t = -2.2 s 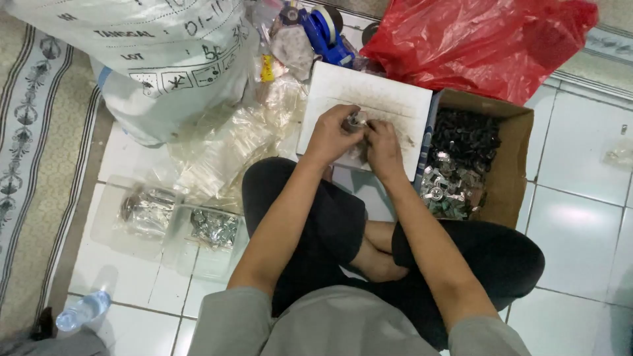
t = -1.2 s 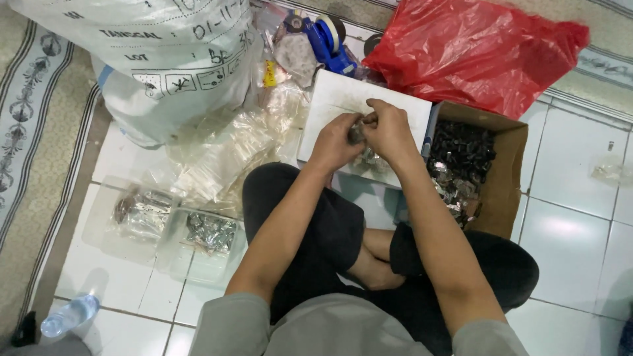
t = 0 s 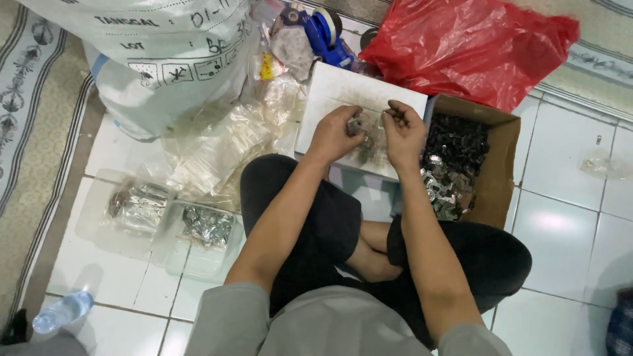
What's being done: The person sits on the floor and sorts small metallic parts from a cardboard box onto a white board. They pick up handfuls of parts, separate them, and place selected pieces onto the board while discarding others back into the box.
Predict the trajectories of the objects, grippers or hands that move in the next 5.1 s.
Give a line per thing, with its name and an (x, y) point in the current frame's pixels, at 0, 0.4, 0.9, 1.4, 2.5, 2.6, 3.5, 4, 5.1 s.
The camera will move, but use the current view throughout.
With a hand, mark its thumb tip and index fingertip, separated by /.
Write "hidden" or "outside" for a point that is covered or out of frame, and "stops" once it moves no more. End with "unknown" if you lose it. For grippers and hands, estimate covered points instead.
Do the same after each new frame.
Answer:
small clear bag of metal parts: (360, 133) (357, 133) (358, 133) (360, 132) (360, 132) (362, 131) (373, 144) (377, 170) (395, 175)
left hand: (364, 134)/(361, 110) (363, 132)/(358, 108) (361, 133)/(358, 109) (363, 134)/(360, 109) (363, 135)/(360, 110) (362, 136)/(361, 108) (370, 134)/(375, 127) (356, 192)/(371, 169) (394, 160)/(398, 155)
right hand: (385, 116)/(390, 101) (381, 116)/(381, 106) (369, 151)/(371, 142) (383, 122)/(389, 111) (381, 121)/(381, 118) (371, 120)/(371, 116) (388, 136)/(379, 128) (390, 178)/(387, 152) (406, 163)/(408, 159)

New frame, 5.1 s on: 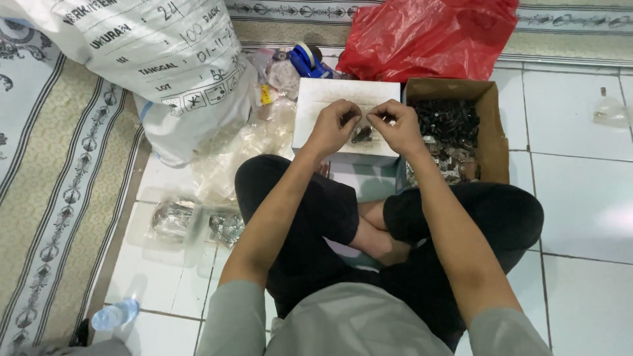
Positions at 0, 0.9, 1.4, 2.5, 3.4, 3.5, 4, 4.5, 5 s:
small clear bag of metal parts: (363, 132) (366, 126) (362, 122) (360, 122) (258, 131) (229, 155) (211, 226) (231, 219) (231, 219)
left hand: (358, 118)/(361, 113) (365, 105)/(367, 105) (351, 134)/(352, 112) (356, 125)/(347, 110) (257, 138)/(253, 133) (230, 164)/(225, 159) (211, 233)/(205, 229) (212, 198)/(200, 193) (381, 141)/(385, 128)
right hand: (370, 118)/(369, 114) (371, 109)/(368, 106) (376, 117)/(376, 100) (367, 123)/(376, 105) (266, 125)/(272, 123) (237, 150)/(253, 140) (218, 218)/(218, 210) (219, 160)/(216, 154) (413, 135)/(418, 129)

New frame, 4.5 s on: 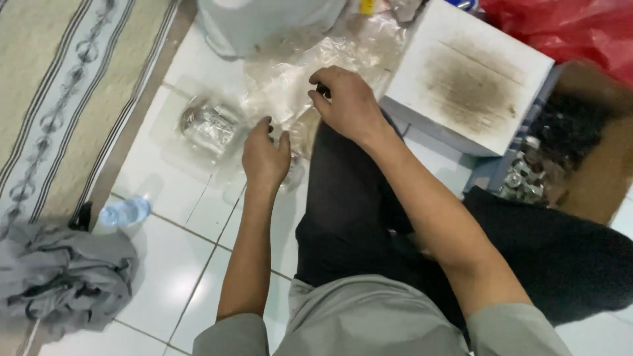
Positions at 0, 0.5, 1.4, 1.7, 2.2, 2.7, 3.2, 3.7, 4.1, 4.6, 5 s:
bunch of small silver metal pieces: hidden hidden hidden hidden (561, 153) (501, 102) (493, 88) (504, 87) (499, 82) (490, 87) (490, 87)
left hand: (285, 135)/(268, 120) (519, 140)/(530, 124) (529, 159)/(522, 164) (538, 159)/(541, 162) (566, 156)/(563, 154) (494, 94)/(502, 91) (476, 69)/(485, 64) (492, 95)/(503, 85) (480, 92)/(493, 82) (534, 142)/(549, 139) (542, 161)/(554, 162)
right hand: (316, 92)/(313, 80) (550, 143)/(555, 136) (519, 174)/(511, 178) (557, 177)/(554, 172) (564, 155)/(561, 156) (508, 104)/(504, 110) (508, 95)/(505, 82) (526, 96)/(524, 84) (515, 90)/(510, 93) (546, 162)/(548, 157) (493, 166)/(496, 161)

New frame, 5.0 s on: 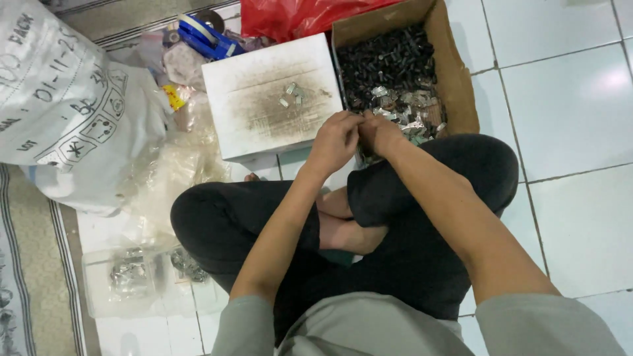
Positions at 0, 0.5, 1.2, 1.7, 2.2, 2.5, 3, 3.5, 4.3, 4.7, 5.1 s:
bunch of small silver metal pieces: hidden (368, 122) (338, 99) (291, 88) (289, 92) (308, 86) (292, 91) stops
left hand: (356, 127)/(366, 120) (354, 120)/(363, 113) (332, 97)/(332, 94) (281, 92)/(281, 87) (269, 99)/(269, 88) (306, 87)/(303, 77) (361, 100)/(368, 95) (353, 100)/(359, 95) (386, 108)/(388, 101) (381, 111)/(387, 102) (377, 102)/(383, 94)
right hand: (366, 134)/(367, 128) (383, 133)/(379, 130) (341, 101)/(342, 83) (294, 91)/(291, 82) (292, 90)/(287, 84) (314, 87)/(311, 81) (403, 114)/(399, 111) (374, 130)/(364, 120) (390, 108)/(389, 106) (396, 110)/(393, 104) (395, 103)/(399, 98)

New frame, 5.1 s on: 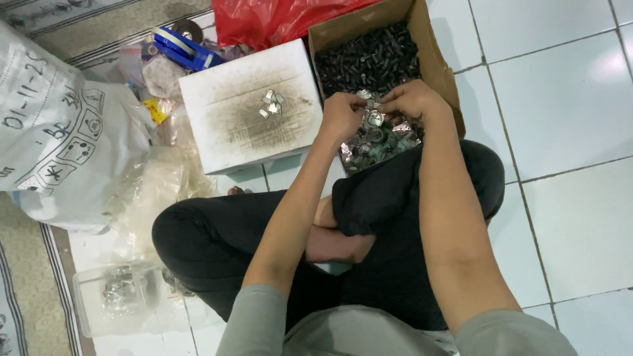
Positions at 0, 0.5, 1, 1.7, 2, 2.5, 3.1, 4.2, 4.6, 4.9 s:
bunch of small silver metal pieces: (373, 111) (364, 98) (372, 97) (275, 97) (259, 101) (263, 107) hidden hidden hidden hidden
bunch of small silver metal pieces: hidden hidden hidden hidden hidden hidden hidden (371, 106) (367, 102) (350, 99)
left hand: (360, 109)/(366, 101) (356, 104)/(362, 92) (362, 94)/(367, 88) (269, 100)/(271, 91) (250, 102)/(252, 90) (246, 107)/(253, 93) (364, 133)/(366, 134) (367, 115)/(370, 111) (361, 102)/(361, 96) (344, 98)/(352, 89)
right hand: (378, 110)/(383, 104) (368, 104)/(370, 96) (379, 98)/(383, 92) (280, 101)/(281, 91) (269, 99)/(261, 92) (295, 84)/(289, 77) (381, 143)/(386, 136) (375, 114)/(380, 111) (381, 120)/(384, 117) (373, 114)/(366, 110)

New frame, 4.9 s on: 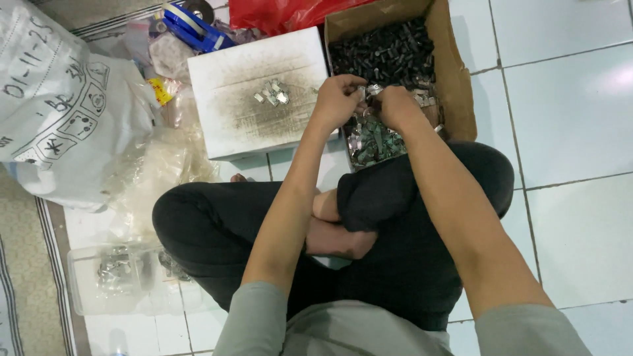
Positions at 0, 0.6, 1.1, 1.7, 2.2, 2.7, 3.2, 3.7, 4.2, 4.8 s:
bunch of small silver metal pieces: (364, 92) (351, 100) (363, 101) (365, 84) (279, 89) (267, 93) hidden hidden hidden hidden
left hand: (359, 90)/(366, 82) (354, 99)/(358, 89) (361, 103)/(368, 91) (362, 85)/(362, 79) (272, 94)/(273, 83) (243, 89)/(244, 72) (370, 98)/(373, 93) (365, 95)/(370, 90) (370, 94)/(374, 96) (375, 87)/(378, 91)
right hand: (384, 109)/(377, 105) (381, 116)/(380, 114) (385, 115)/(384, 108) (371, 91)/(371, 86) (288, 88)/(287, 83) (311, 70)/(298, 63) (399, 98)/(397, 89) (392, 92)/(384, 80) (393, 94)/(391, 85) (396, 83)/(393, 86)

